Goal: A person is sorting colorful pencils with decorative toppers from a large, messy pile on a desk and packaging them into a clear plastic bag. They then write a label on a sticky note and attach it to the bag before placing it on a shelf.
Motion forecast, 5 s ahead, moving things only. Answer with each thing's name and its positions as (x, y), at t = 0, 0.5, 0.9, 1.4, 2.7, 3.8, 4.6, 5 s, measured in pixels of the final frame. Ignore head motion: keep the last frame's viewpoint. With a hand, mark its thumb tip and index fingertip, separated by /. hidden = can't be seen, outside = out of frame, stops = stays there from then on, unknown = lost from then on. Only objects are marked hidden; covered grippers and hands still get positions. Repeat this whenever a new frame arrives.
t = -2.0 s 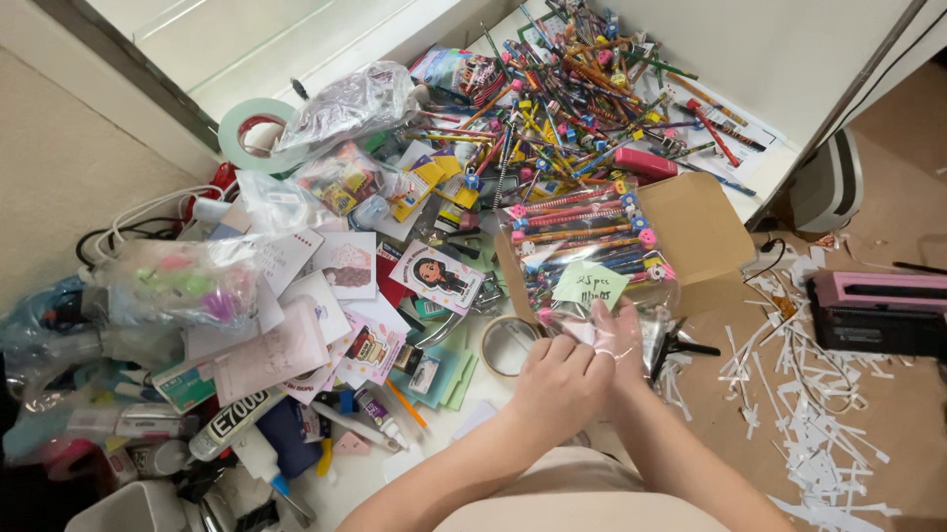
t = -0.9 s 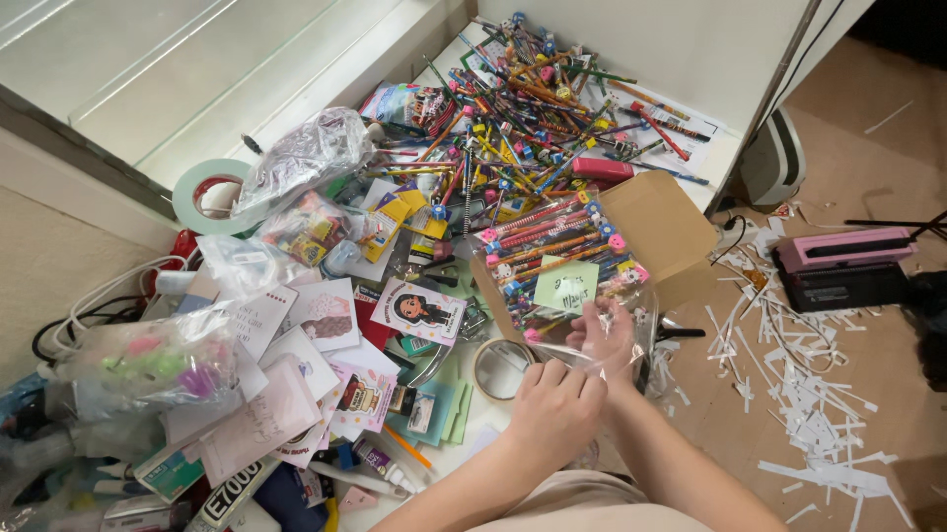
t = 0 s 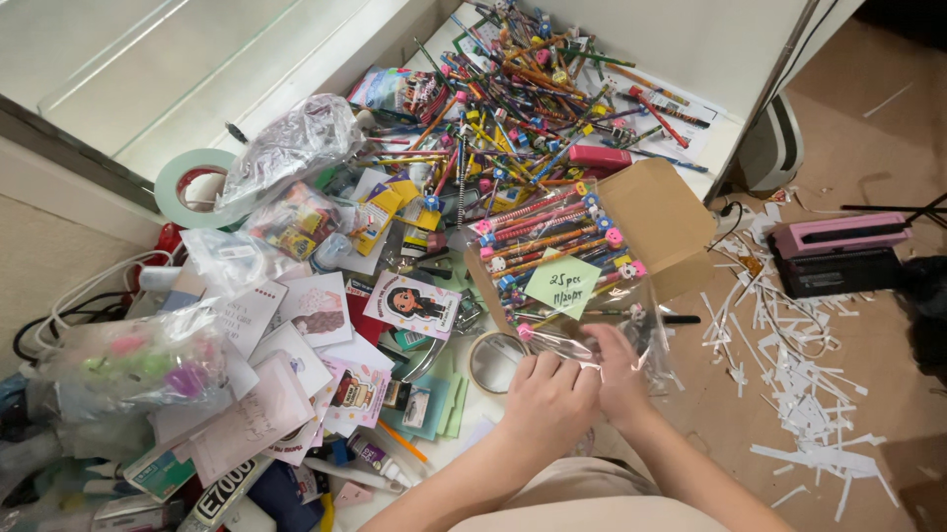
clear plastic bag of pencils: (562, 272) (560, 267) (558, 262) (568, 273) (570, 235) (572, 263) stops
left hand: (576, 384)/(579, 403) (594, 410)/(579, 399) (550, 368)/(580, 350) (549, 312)/(569, 280) (490, 212)/(510, 239) (514, 285)/(521, 295) (508, 281)/(518, 299) (513, 280)/(514, 273)
right hand: (587, 367)/(583, 336) (589, 338)/(591, 311) (668, 399)/(663, 387) (647, 293)/(640, 268) (638, 187)/(631, 210) (656, 255)/(647, 270) (640, 224)/(637, 234) (667, 215)/(652, 222)

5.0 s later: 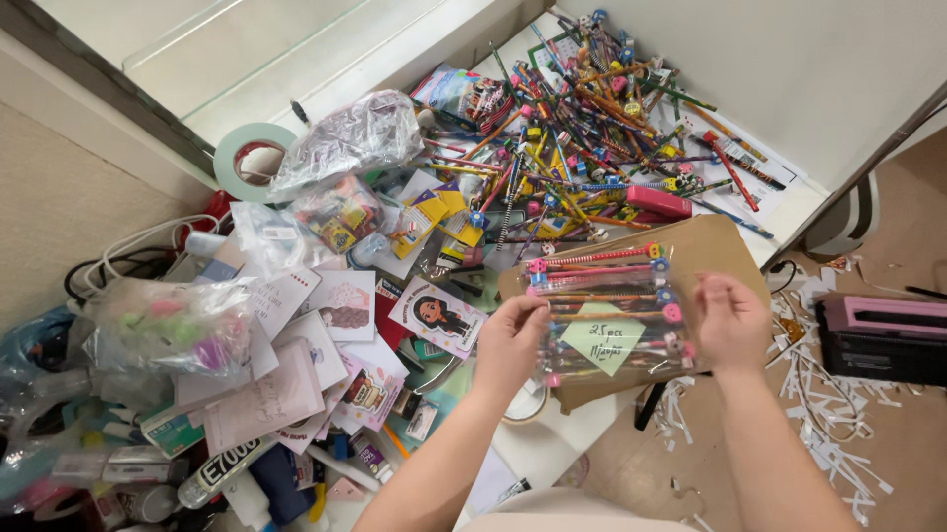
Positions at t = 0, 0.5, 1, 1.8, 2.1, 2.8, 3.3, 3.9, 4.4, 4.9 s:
clear plastic bag of pencils: (607, 315) (596, 318) (605, 343) (605, 354) (612, 347) (615, 348) (605, 329) stops
green sticky note label: (604, 337) (588, 342) (602, 362) (606, 371) (610, 364) (613, 367) (600, 345) (599, 344) (599, 352) (595, 356)
left hand: (546, 322)/(549, 314) (566, 397)/(576, 403) (566, 447)/(553, 461) (561, 444)/(555, 430) (558, 440)/(551, 421) (555, 431)/(551, 432) (548, 450)/(525, 392) (548, 425)/(547, 422) (522, 384)/(531, 383) (550, 358)/(537, 357)
right hand: (723, 287)/(705, 291) (610, 368)/(602, 370) (576, 453)/(573, 449) (887, 459)/(887, 462) outside (802, 496)/(831, 454) (697, 412)/(697, 402) (702, 420)/(704, 410) (702, 380)/(694, 383) (699, 355)/(689, 365)

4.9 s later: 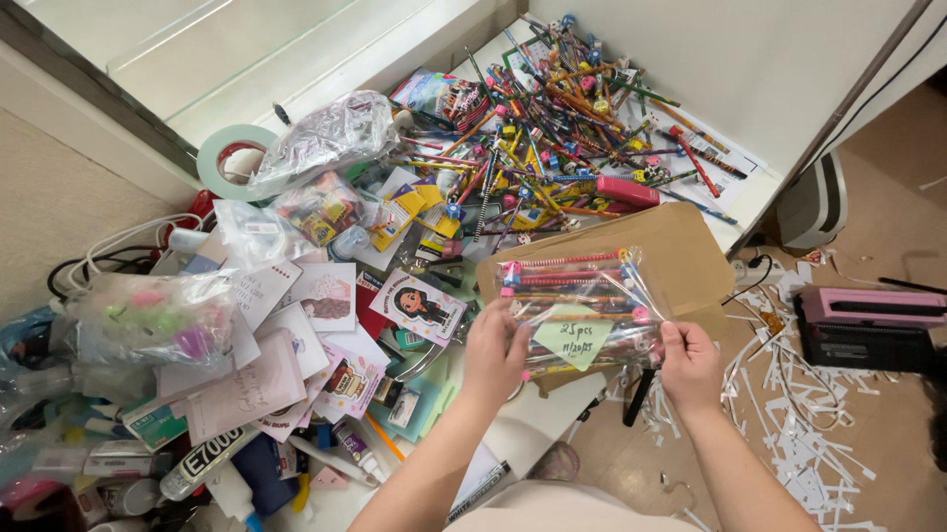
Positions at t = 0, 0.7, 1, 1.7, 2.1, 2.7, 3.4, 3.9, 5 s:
clear plastic bag of pencils: (577, 310) (577, 294) (571, 293) (569, 292) (571, 292) (572, 290) (579, 285) (557, 288) (574, 300)
green sticky note label: (573, 335) (576, 319) (571, 317) (569, 318) (571, 316) (568, 312) (567, 313) stops
left hand: (529, 337)/(517, 337) (520, 303)/(511, 313) (517, 304)/(511, 301) (502, 292)/(501, 296) (502, 294)/(490, 285) (516, 287)/(513, 266) (513, 292)/(499, 260) (513, 290)/(489, 260) (534, 265)/(521, 266)
right hand: (672, 331)/(664, 342) (650, 262)/(641, 272) (633, 274)/(635, 281) (627, 257)/(630, 266) (630, 258)/(642, 257) (631, 260)/(643, 255) (532, 300)/(527, 265) (550, 278)/(574, 238) (643, 252)/(629, 270)

